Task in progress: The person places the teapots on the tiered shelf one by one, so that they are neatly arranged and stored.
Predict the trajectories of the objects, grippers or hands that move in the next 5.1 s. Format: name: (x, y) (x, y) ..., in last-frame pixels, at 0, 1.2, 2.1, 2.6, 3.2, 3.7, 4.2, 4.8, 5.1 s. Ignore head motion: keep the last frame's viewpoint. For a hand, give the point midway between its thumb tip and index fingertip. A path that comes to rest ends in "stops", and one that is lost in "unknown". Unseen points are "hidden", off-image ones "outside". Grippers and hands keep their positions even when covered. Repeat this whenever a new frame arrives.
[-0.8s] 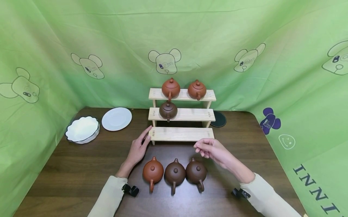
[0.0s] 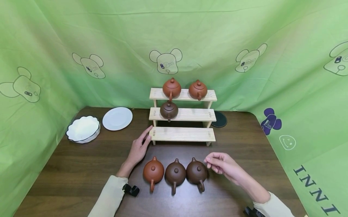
dark brown clay teapot: (197, 172) (197, 172) (197, 172) (197, 171) (197, 170) (201, 156) (204, 138) (206, 122) (201, 118)
right hand: (207, 163) (209, 184) (204, 189) (205, 188) (206, 186) (214, 174) (211, 151) (212, 133) (207, 129)

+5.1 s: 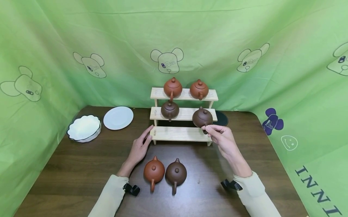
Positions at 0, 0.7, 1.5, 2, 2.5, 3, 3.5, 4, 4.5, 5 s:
dark brown clay teapot: (202, 118) (200, 112) stops
right hand: (208, 129) (202, 122) (201, 119) (202, 120) (208, 123) (210, 132) (206, 145) (202, 158) (197, 171) (188, 187)

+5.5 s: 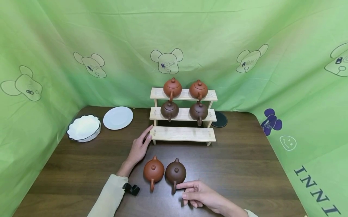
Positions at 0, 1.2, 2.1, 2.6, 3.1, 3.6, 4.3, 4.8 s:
dark brown clay teapot: (176, 172) (177, 171) (177, 163) (176, 150) (173, 142) (171, 137) (168, 132) (168, 132)
right hand: (181, 195) (182, 190) (181, 178) (177, 165) (173, 155) (171, 148) (166, 143) (166, 144)

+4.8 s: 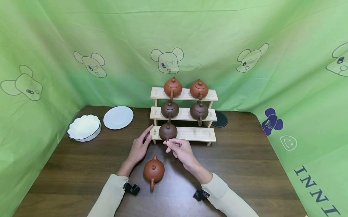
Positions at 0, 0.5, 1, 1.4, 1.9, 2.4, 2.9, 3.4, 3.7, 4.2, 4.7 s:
right hand: (167, 144) (167, 144) (167, 144) (168, 144) (174, 146) (179, 153) (179, 164) (173, 177) (170, 181) (160, 192) (155, 193)

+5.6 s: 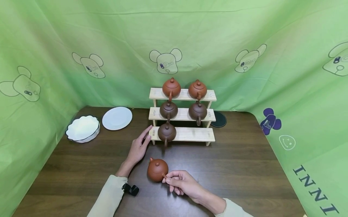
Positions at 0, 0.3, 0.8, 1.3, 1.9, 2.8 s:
red clay teapot: (158, 170) (160, 172) (172, 168) (184, 162) (193, 146) (195, 134)
right hand: (166, 185) (167, 185) (180, 185) (191, 177) (196, 160) (196, 146)

